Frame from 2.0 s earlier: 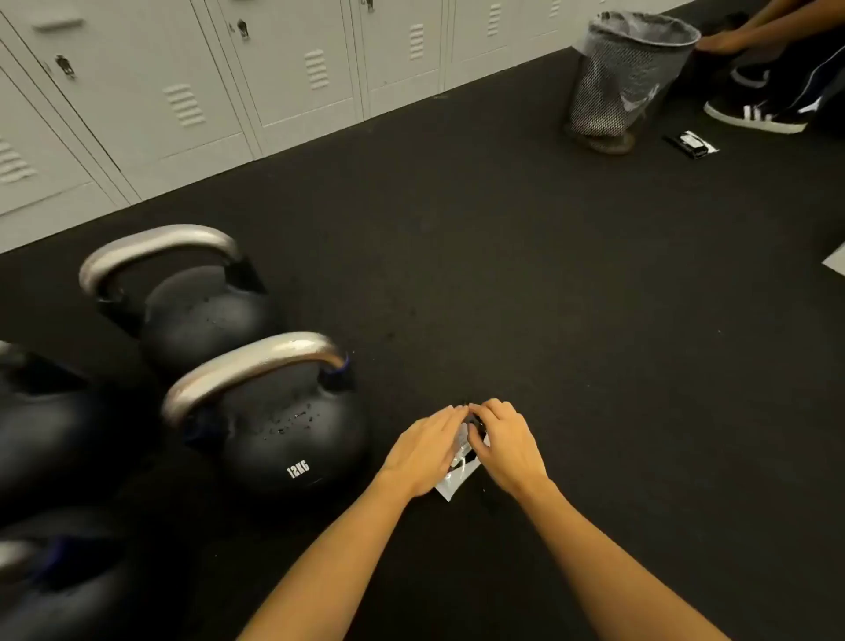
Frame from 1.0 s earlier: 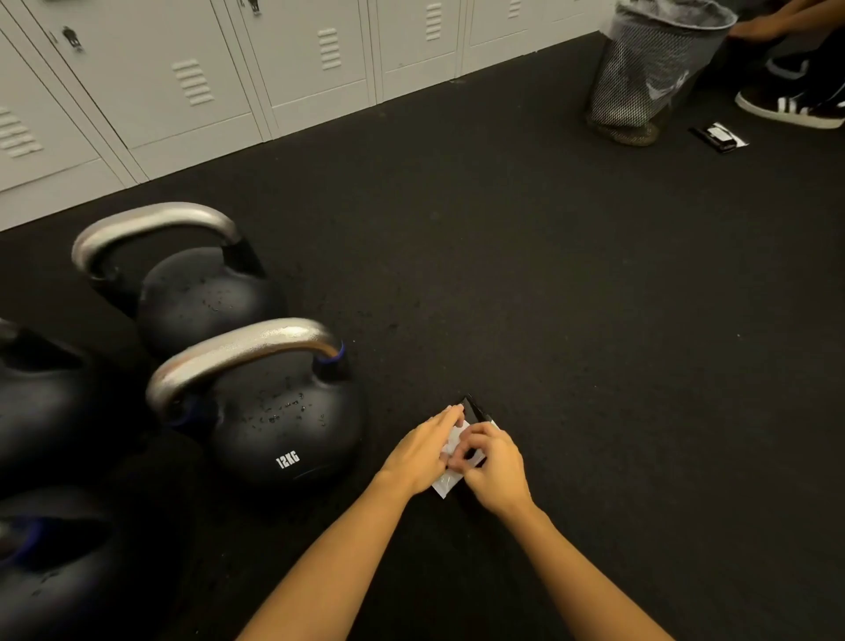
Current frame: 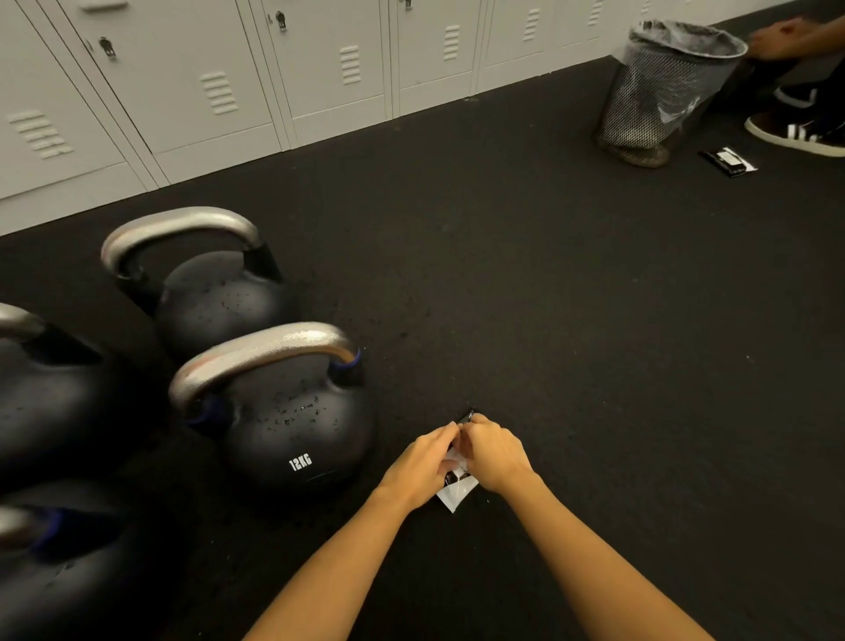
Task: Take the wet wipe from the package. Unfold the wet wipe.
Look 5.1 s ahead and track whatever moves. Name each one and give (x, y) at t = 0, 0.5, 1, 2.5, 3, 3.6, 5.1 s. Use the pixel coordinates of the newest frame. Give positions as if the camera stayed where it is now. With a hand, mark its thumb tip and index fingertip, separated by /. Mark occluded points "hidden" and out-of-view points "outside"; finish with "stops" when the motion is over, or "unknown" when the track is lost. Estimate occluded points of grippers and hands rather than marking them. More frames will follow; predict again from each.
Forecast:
white wet wipe: (457, 457) (460, 454) (472, 448) (227, 227) outside outside outside
black and white wet wipe package: (461, 463) (464, 461) (469, 458) (404, 546) hidden hidden hidden
left hand: (451, 458)/(460, 424) (456, 471)/(460, 424) (455, 471)/(461, 417) (253, 265)/(223, 210) outside unknown
right hand: (459, 449)/(455, 436) (476, 436)/(475, 438) (499, 440)/(482, 439) (280, 202)/(252, 212) outside outside outside

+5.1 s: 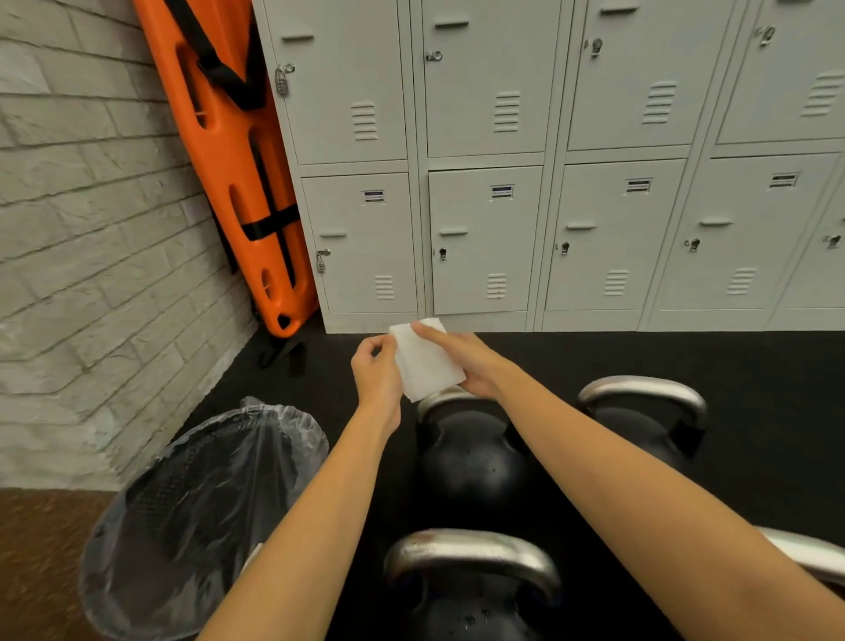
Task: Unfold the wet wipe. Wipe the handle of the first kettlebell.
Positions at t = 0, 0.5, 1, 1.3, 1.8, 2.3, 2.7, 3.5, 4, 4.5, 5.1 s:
white wet wipe: (425, 358) (433, 351) (437, 392) (445, 399) (451, 402) (443, 400) (444, 401) (449, 400) (450, 401) (467, 400) (452, 398)
left hand: (391, 336)/(399, 338) (385, 361)/(388, 354) (416, 396)/(431, 391) (415, 401)/(434, 395) (413, 406)/(433, 388) (420, 401)/(434, 389) (417, 401)/(429, 388) (420, 403)/(434, 390) (423, 405)/(433, 390) (413, 409)/(427, 394) (405, 417)/(423, 400)
right hand: (412, 330)/(418, 344) (425, 336)/(432, 337) (435, 396)/(424, 394) (448, 420)/(422, 398) (452, 425)/(426, 399) (442, 421)/(422, 394) (441, 425)/(421, 400) (444, 423)/(425, 395) (450, 421)/(427, 395) (466, 422)/(444, 391) (453, 410)/(433, 383)

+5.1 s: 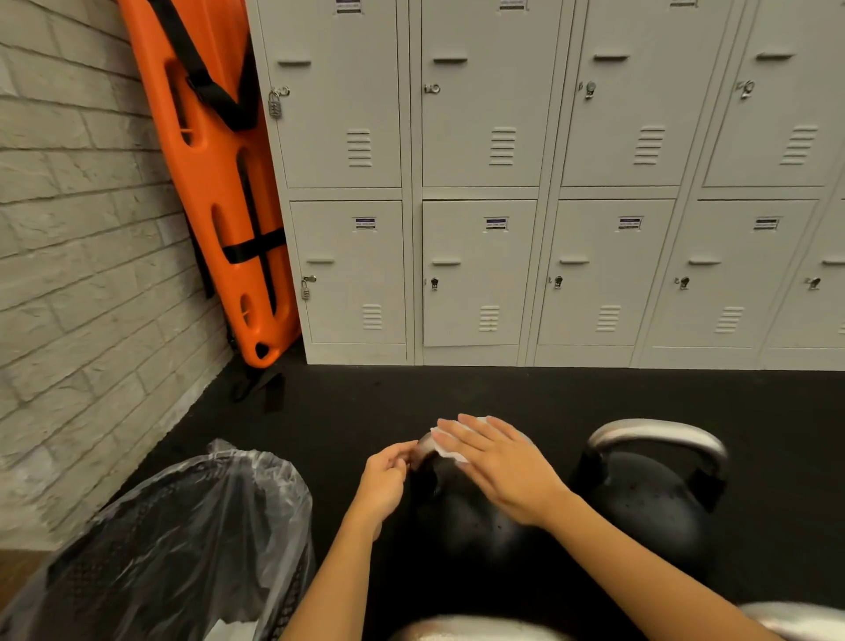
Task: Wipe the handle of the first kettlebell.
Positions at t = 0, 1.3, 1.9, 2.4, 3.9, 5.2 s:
white wet wipe: (456, 443) (433, 440) (483, 433) (527, 451) (537, 455) (538, 460)
left hand: (400, 464)/(419, 444) (428, 454)/(380, 392) (463, 453)/(473, 389) (522, 463)/(551, 423) (537, 461)/(542, 441) (530, 482)/(565, 448)
right hand: (457, 458)/(434, 426) (434, 442)/(415, 436) (464, 438)/(469, 408) (504, 475)/(510, 461) (510, 477)/(514, 473) (518, 481)/(527, 452)

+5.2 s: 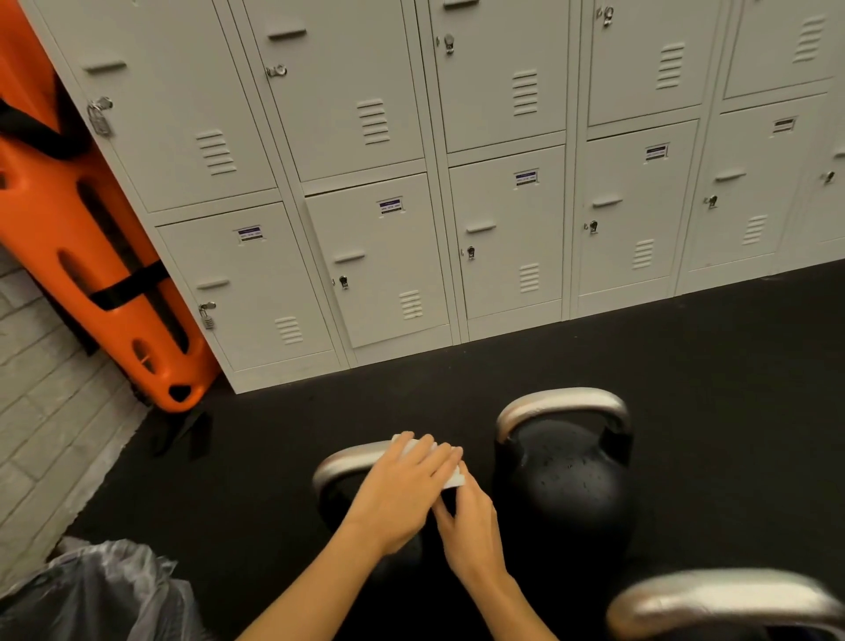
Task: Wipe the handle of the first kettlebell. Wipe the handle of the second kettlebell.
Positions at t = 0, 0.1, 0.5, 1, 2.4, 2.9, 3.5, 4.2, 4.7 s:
white wet wipe: (437, 465) (433, 466) (432, 460) (377, 459) (402, 464) (421, 463) (449, 391) (604, 354) (521, 410)
left hand: (433, 491)/(464, 445) (421, 485)/(452, 438) (427, 486)/(453, 436) (374, 472)/(384, 424) (386, 493)/(442, 446) (423, 488)/(457, 443) (431, 367)/(445, 378) (514, 365)/(520, 365) (494, 427)/(510, 424)
right hand: (424, 490)/(431, 455) (425, 488)/(432, 454) (429, 489)/(432, 467) (425, 488)/(436, 471) (426, 489)/(430, 473) (428, 489)/(432, 465) (455, 433)/(472, 397) (608, 341)/(612, 346) (530, 411)/(501, 394)

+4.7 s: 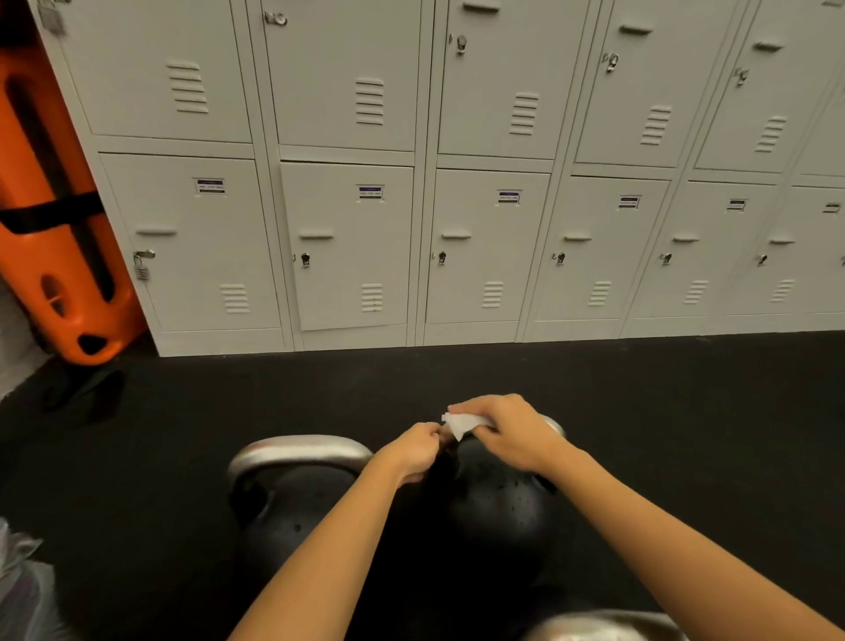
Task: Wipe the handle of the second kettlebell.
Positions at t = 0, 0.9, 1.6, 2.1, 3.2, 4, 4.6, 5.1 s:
white wet wipe: (466, 424) (478, 417) (464, 428) (499, 430) (462, 441) (467, 419) (463, 415) (473, 439)
left hand: (436, 437)/(451, 436) (441, 448)/(449, 448) (441, 450)/(441, 437) (436, 456)/(435, 433) (429, 474)/(436, 441) (444, 455)/(438, 448) (445, 447)/(432, 456) (444, 455)/(441, 449)
right hand: (474, 426)/(449, 404) (482, 420)/(462, 417) (457, 442)/(433, 425) (500, 451)/(468, 431) (464, 461)/(431, 440) (472, 418)/(461, 438) (466, 412)/(462, 436) (481, 464)/(439, 440)

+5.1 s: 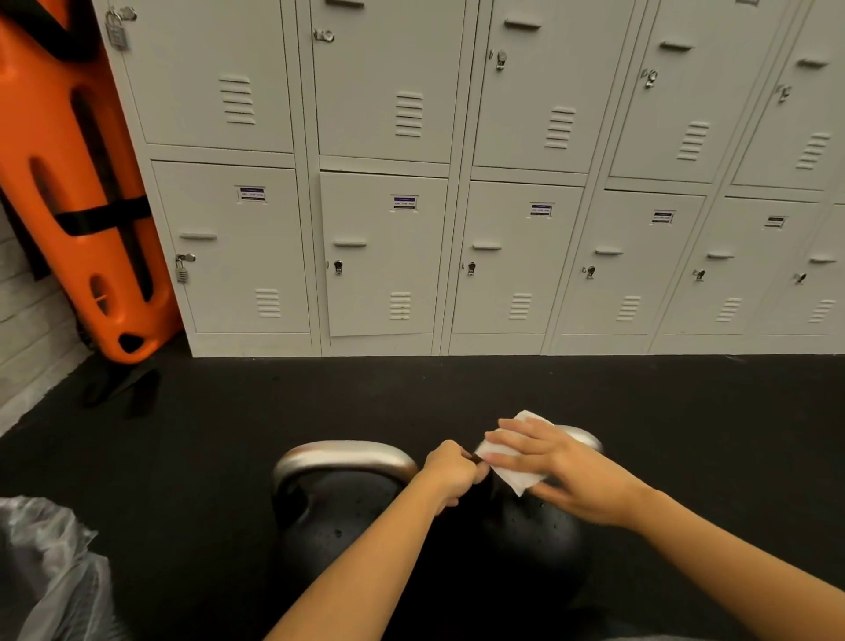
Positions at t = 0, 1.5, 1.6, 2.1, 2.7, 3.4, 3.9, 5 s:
white wet wipe: (516, 452) (502, 461) (515, 446) (529, 445) (570, 439) (594, 447) (573, 438) (570, 438)
left hand: (484, 467)/(480, 460) (514, 482)/(487, 411) (532, 477)/(500, 392) (525, 455)/(558, 408) (611, 466)/(613, 425) (605, 439)/(616, 423) (603, 459)/(597, 444) (557, 472)/(615, 455)
right hand: (524, 478)/(481, 451) (509, 468)/(466, 443) (520, 456)/(488, 433) (613, 521)/(610, 450) (587, 492)/(578, 471) (587, 492)/(576, 469) (588, 494)/(585, 462) (587, 492)/(582, 455)

